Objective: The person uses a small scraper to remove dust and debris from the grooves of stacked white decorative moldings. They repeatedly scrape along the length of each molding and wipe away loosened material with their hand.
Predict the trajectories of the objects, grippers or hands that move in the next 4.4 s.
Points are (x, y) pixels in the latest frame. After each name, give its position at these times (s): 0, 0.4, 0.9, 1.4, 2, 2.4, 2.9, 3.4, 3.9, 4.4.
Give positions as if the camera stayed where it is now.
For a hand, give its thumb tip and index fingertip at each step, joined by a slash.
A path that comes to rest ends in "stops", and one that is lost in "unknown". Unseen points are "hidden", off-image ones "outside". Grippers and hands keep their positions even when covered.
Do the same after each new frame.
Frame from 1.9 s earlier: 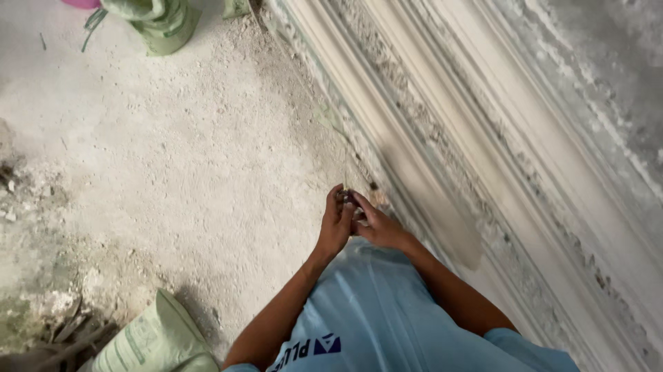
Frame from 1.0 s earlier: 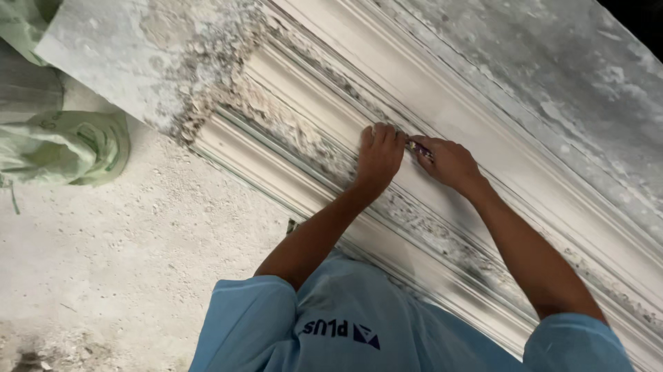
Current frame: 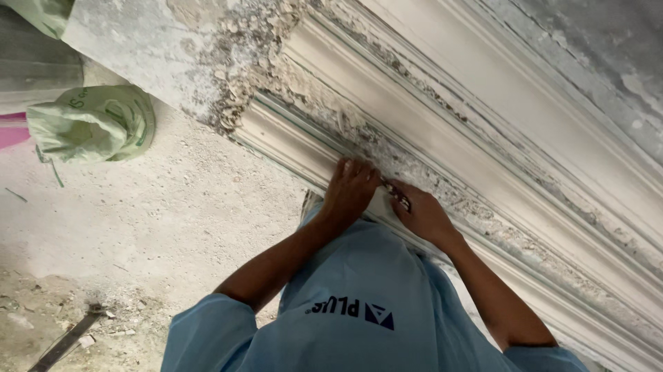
small metal scraper with purple and yellow handle: (390, 188) (362, 174) (409, 171) (406, 152) (372, 143) (393, 171) (391, 163) (308, 89) (343, 121) (380, 160)
left hand: (372, 184)/(376, 173) (346, 173)/(352, 157) (388, 164)/(395, 150) (308, 123)/(304, 103) (300, 31)/(284, 16) (322, 18)/(300, 14) (324, 1)/(300, 12) outside outside/(305, 9) (326, 7)/(306, 18)
right hand: (394, 201)/(389, 179) (370, 189)/(367, 170) (411, 183)/(411, 165) (404, 158)/(401, 155) (372, 159)/(380, 145) (393, 189)/(403, 170) (389, 177)/(398, 160) (308, 101)/(315, 84) (347, 138)/(351, 120) (383, 172)/(390, 155)

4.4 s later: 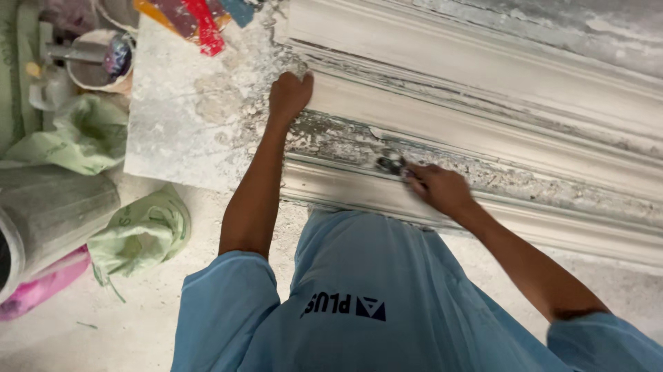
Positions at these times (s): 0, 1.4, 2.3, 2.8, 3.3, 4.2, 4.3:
small metal scraper with purple and yellow handle: (402, 170) (345, 132) (386, 147) (477, 175) (515, 173) outside outside
left hand: (313, 69)/(297, 83) (332, 140)/(338, 142) (361, 148)/(373, 151) (460, 190)/(468, 183) (497, 185)/(502, 178) outside outside
right hand: (409, 180)/(409, 164) (471, 186)/(487, 168) (468, 187)/(491, 176) (493, 201)/(509, 189) (544, 291)/(556, 285) (649, 311)/(655, 305) (662, 316)/outside

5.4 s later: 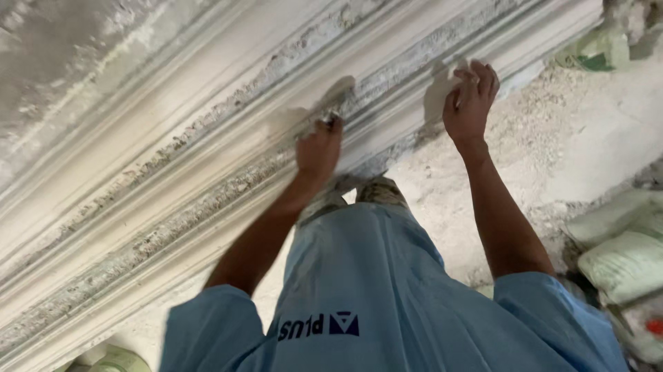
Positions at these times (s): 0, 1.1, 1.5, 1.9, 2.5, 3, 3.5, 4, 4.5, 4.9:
small metal scraper with purple and yellow handle: (331, 116) (412, 62) outside outside (326, 139) (225, 263) (169, 352) (70, 367) (32, 337) (51, 344)
left hand: (331, 137)/(332, 125) (411, 80)/(413, 70) (533, 25)/(525, 9) outside (333, 160)/(325, 131) (239, 271)/(225, 266) (164, 355)/(172, 351) outside/(76, 364) (18, 360)/(5, 355) (64, 346)/(59, 338)
right hand: (457, 86)/(459, 66) (485, 44)/(510, 13) (500, 27)/(538, 4) (494, 36)/(522, 13) (515, 18)/outside (265, 185)/(265, 178) (176, 344)/(160, 334) (82, 367)/(68, 361) (36, 345)/(34, 332) (38, 359)/(40, 343)

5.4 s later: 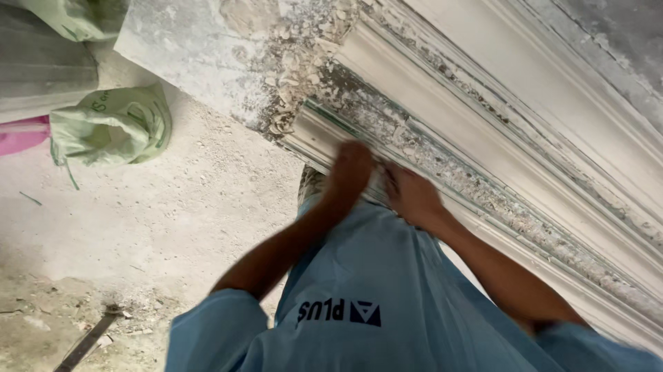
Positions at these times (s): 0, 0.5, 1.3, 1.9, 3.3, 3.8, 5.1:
small metal scraper with purple and yellow handle: (379, 164) (392, 152) (337, 122) (413, 169) (448, 186) (412, 185) (447, 186)
left hand: (360, 162)/(355, 148) (336, 148)/(327, 124) (323, 134)/(329, 120) (387, 167)/(414, 168) (441, 187)/(445, 186) (392, 178)/(411, 187) (436, 186)/(455, 182)
right hand: (384, 181)/(380, 159) (395, 165)/(388, 159) (424, 204)/(423, 194) (431, 216)/(467, 233) (427, 220)/(467, 239) (418, 216)/(459, 238) (496, 265)/(528, 276)

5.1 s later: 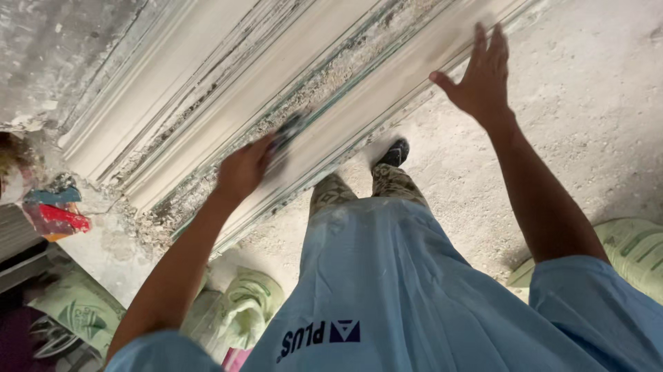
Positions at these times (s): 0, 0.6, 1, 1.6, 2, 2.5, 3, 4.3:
small metal scraper with purple and yellow handle: (278, 139) (416, 31) (393, 67) (350, 96) outside (393, 40) outside outside
left hand: (272, 152)/(276, 131) (402, 45)/(409, 27) (387, 83)/(400, 65) (320, 118)/(347, 93) outside (389, 57)/(387, 33) (449, 4)/outside outside
right hand: (434, 79)/(478, 31) (425, 80)/(482, 22) (423, 84)/(478, 29) (421, 84)/(476, 31) (447, 82)/(460, 47) outside outside outside

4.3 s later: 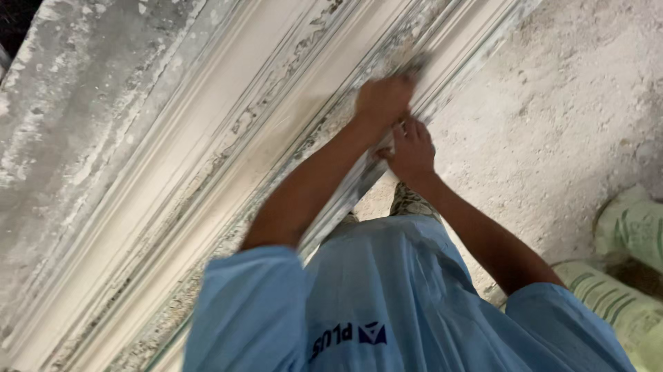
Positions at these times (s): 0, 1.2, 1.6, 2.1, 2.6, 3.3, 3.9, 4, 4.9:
small metal scraper with purple and yellow handle: (410, 72) (344, 120) (351, 121) (360, 122) (373, 82) (386, 78) outside outside (387, 75)
left hand: (404, 98)/(403, 87) (342, 141)/(342, 120) (442, 15)/(441, 10) (342, 152)/(358, 122) (352, 85)/(365, 87) (374, 105)/(373, 88) (447, 24)/(444, 18) (452, 15)/(452, 5) (389, 89)/(376, 73)
right hand: (375, 156)/(392, 118) (443, 64)/(479, 9) (447, 66)/(480, 9) (448, 74)/(479, 20) (479, 55)/(488, 19) (503, 3)/outside outside outside outside

